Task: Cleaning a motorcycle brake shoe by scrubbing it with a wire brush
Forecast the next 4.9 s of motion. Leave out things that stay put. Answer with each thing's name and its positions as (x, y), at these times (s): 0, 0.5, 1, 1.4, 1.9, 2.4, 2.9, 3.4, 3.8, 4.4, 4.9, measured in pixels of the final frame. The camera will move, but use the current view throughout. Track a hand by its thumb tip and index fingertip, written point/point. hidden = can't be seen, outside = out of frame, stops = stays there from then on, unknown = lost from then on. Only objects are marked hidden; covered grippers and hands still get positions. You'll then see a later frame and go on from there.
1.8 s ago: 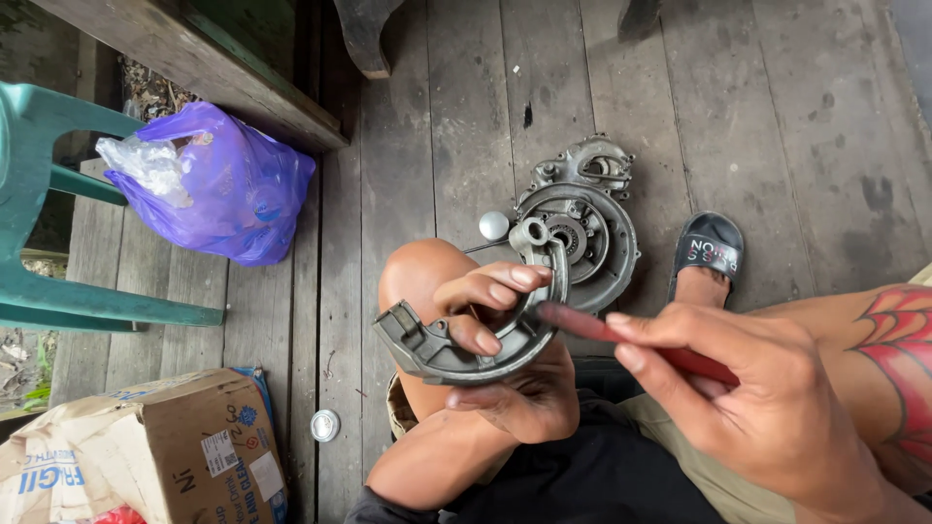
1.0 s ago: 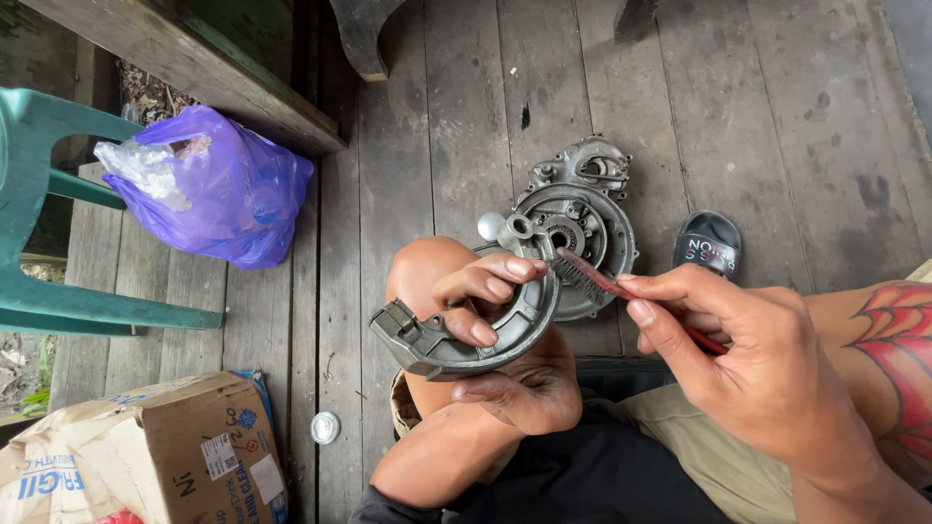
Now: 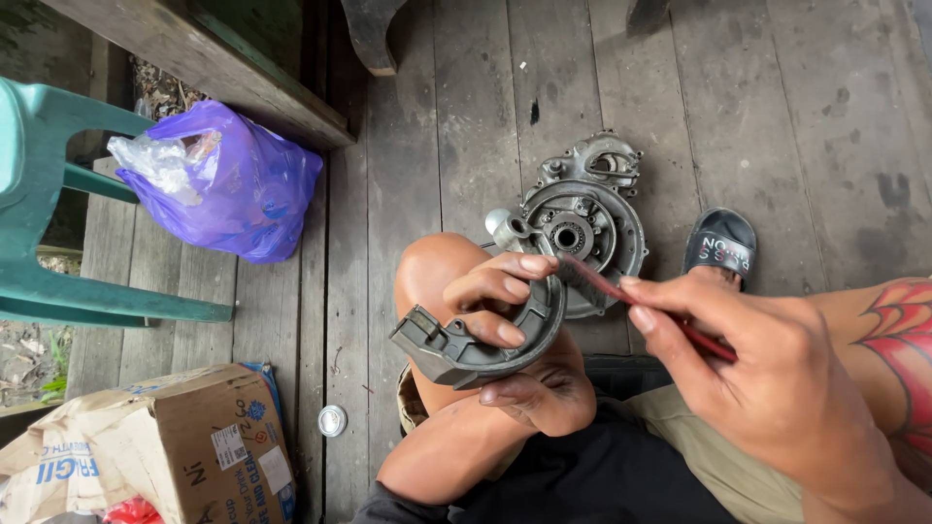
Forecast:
curved metal brake shoe: (521, 349) (518, 347) (520, 348) (510, 353) (509, 365) (504, 298) (519, 272) (546, 270) (540, 265) (506, 268) (525, 290)
red-handled wire brush: (644, 306) (644, 296) (646, 296) (659, 295) (646, 320) (613, 328) (634, 308) (633, 304) (702, 310) (691, 303) (680, 314)
left hand: (485, 394)/(519, 328) (469, 394)/(509, 329) (463, 407)/(506, 338) (439, 396)/(513, 329) (436, 392)/(533, 344) (454, 287)/(557, 289) (464, 233)/(554, 248) (499, 208)/(573, 235) (487, 200)/(548, 224) (453, 220)/(520, 239) (470, 268)/(562, 276)
right hand: (643, 321)/(630, 291) (640, 318)/(625, 296) (646, 327)/(632, 297) (656, 305)/(650, 278) (643, 331)/(644, 318) (611, 339)/(604, 326) (631, 324)/(627, 303) (632, 325)/(625, 301) (696, 326)/(682, 301) (688, 326)/(667, 287) (682, 334)/(648, 298)

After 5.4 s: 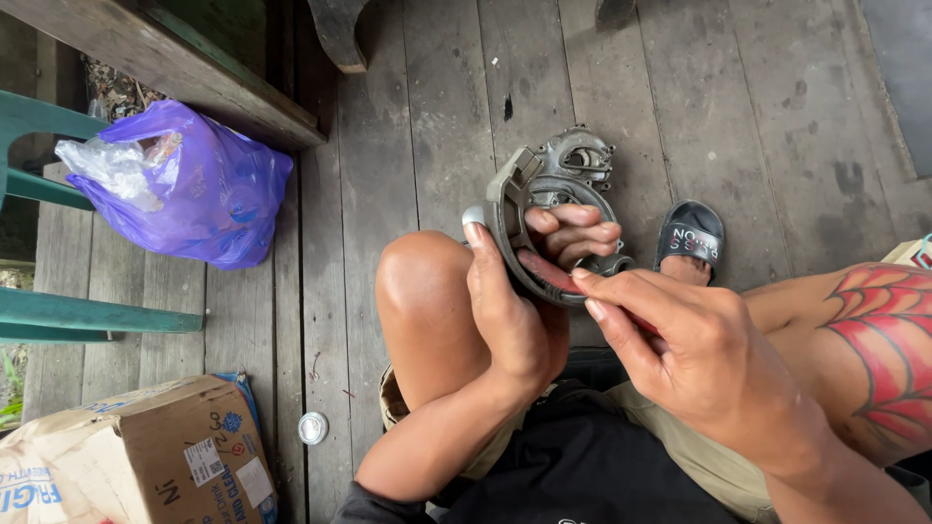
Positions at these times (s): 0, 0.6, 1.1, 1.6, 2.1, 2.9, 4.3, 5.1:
curved metal brake shoe: (518, 268) (513, 254) (539, 248) (482, 253) (466, 304) (484, 347) (494, 324) (509, 326)
red-handled wire brush: (590, 295) (572, 276) (588, 247) (647, 265) (704, 255) (602, 331) (624, 339) (617, 321)
left hand: (472, 228)/(557, 229) (460, 226)/(541, 193) (495, 225)/(579, 203) (414, 233)/(498, 200) (406, 326)/(493, 278) (438, 383)/(526, 335) (401, 309)/(494, 311) (462, 325)/(559, 304)
right hand: (597, 308)/(581, 284) (589, 302)/(561, 265) (602, 279)/(585, 246) (665, 292)/(630, 254) (705, 256)/(690, 223) (601, 348)/(578, 313) (632, 349)/(603, 318) (640, 333)/(602, 296)

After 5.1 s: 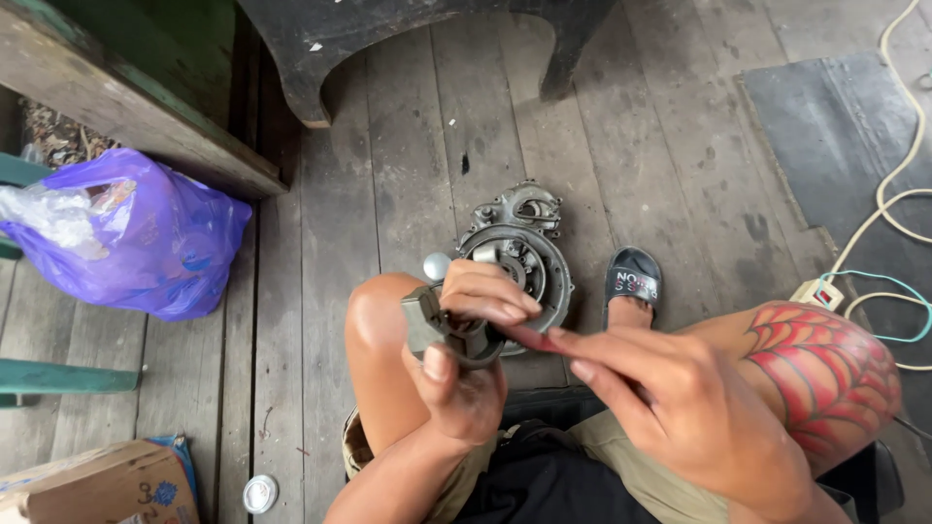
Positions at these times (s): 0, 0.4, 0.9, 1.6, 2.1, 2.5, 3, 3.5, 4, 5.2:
curved metal brake shoe: (473, 352) (470, 384) (473, 381) (519, 371) (478, 373) (472, 386) (474, 402) (493, 400) (546, 380) (505, 383)
red-handled wire brush: (568, 349) (592, 343) (563, 398) (577, 338) (567, 370) (602, 353) (610, 363) (554, 298) (584, 280) (611, 336)
left hand: (432, 351)/(517, 333) (408, 408)/(529, 359) (415, 408)/(520, 328) (466, 347)/(523, 339) (396, 366)/(529, 328) (382, 412)/(518, 344) (398, 450)/(532, 364) (385, 491)/(495, 371) (473, 435)/(490, 263) (588, 503)/(459, 255)
right hand: (588, 359)/(554, 328) (589, 370)/(568, 342) (566, 420)/(543, 391) (576, 349)/(568, 330) (573, 390)/(556, 365) (584, 369)/(567, 342) (593, 374)/(578, 346) (563, 332)/(532, 325) (579, 317)/(546, 318) (619, 343)/(614, 328)

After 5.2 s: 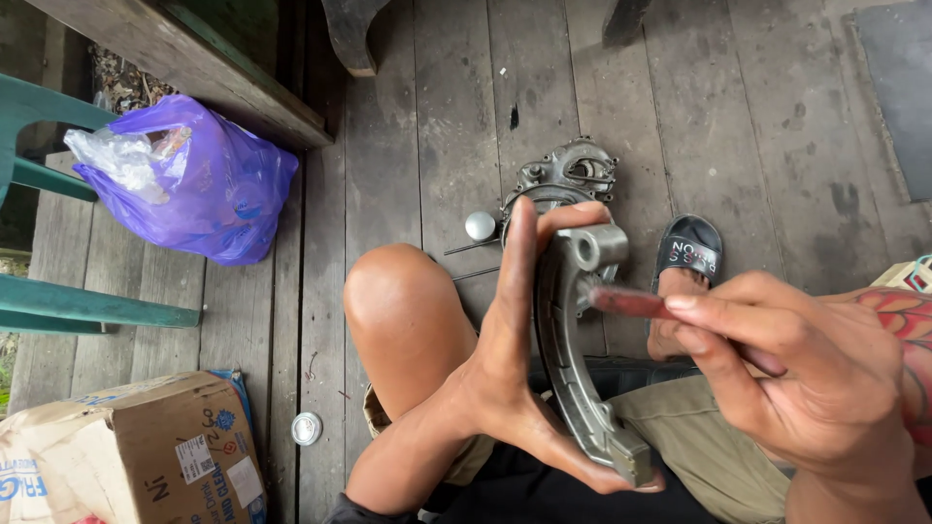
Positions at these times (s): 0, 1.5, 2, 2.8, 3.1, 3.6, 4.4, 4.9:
curved metal brake shoe: (561, 357) (546, 350) (547, 352) (531, 339) (529, 326) (523, 316) (519, 333) (502, 337)
red-handled wire brush: (681, 313) (621, 368) (646, 419) (645, 396) (665, 411) (685, 390) (628, 298) (607, 337)
left hand: (642, 489)/(519, 213) (609, 504)/(504, 192) (609, 502)/(490, 202) (616, 486)/(472, 202) (614, 456)/(460, 187) (612, 441)/(444, 178) (564, 290)/(477, 170) (392, 422)/(471, 171)
right hand: (689, 321)/(686, 303) (637, 386)/(621, 371) (665, 429)/(638, 412) (673, 397)/(651, 378) (695, 419)/(664, 401) (701, 386)/(689, 370) (621, 330)/(631, 348) (622, 351)/(606, 331)

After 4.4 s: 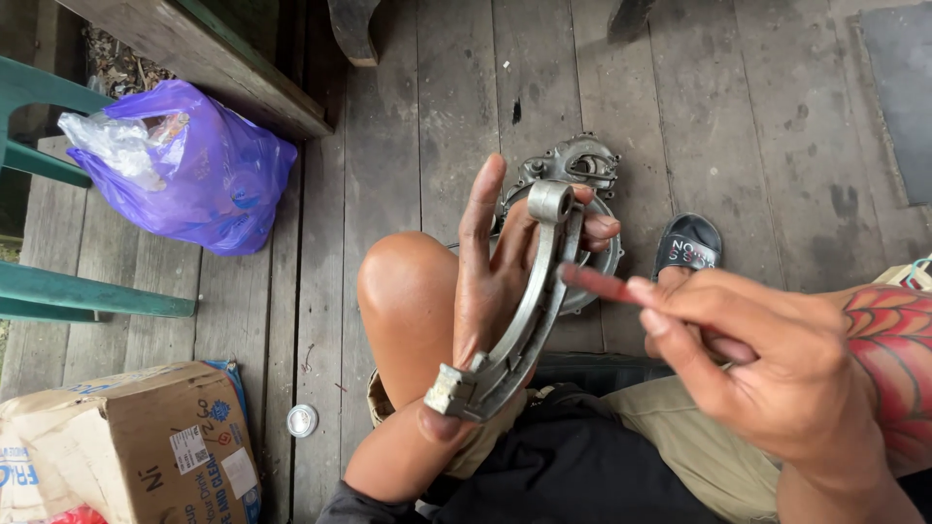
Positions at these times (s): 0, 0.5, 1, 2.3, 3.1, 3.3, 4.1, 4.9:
curved metal brake shoe: (527, 329) (514, 333) (534, 324) (533, 310) (515, 299) (528, 297) (527, 303) (540, 285)
red-handled wire brush: (641, 295) (619, 335) (658, 286) (663, 275) (604, 334) (628, 296) (651, 282) (599, 317)
left hand: (575, 286)/(488, 162) (404, 417)/(484, 163) (425, 396)/(502, 158) (416, 320)/(511, 148) (382, 282)/(502, 146) (395, 285)/(514, 151) (407, 288)/(523, 151) (386, 293)/(525, 252)
right hand: (633, 328)/(643, 346) (633, 350)/(618, 329) (661, 309)/(651, 289) (660, 309)/(639, 273) (625, 344)/(597, 306) (646, 329)/(615, 286) (658, 327)/(635, 277) (635, 347)/(596, 300)

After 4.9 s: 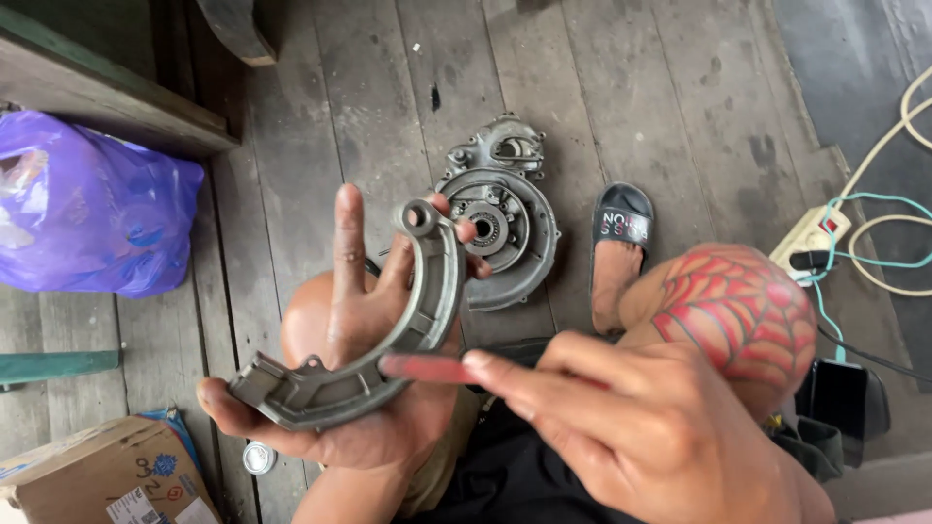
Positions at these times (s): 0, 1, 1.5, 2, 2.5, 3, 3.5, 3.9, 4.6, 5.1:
curved metal brake shoe: (396, 364) (474, 399) (493, 408) (492, 384) (567, 115) (500, 291) (483, 313) (466, 278) (480, 252) (515, 300)
red-handled wire brush: (484, 373) hidden hidden (635, 398) (759, 83) (601, 257) (580, 269) (556, 230) (566, 214) (629, 226)
left hand: (205, 410)/(355, 344) (439, 407)/(457, 361) (453, 375)/(519, 354) (436, 233)/(501, 217) (161, 28)/outside (312, 283)/(452, 142) (272, 320)/(436, 130) (279, 259)/(438, 113) (306, 215)/(455, 110) (299, 306)/(502, 109)

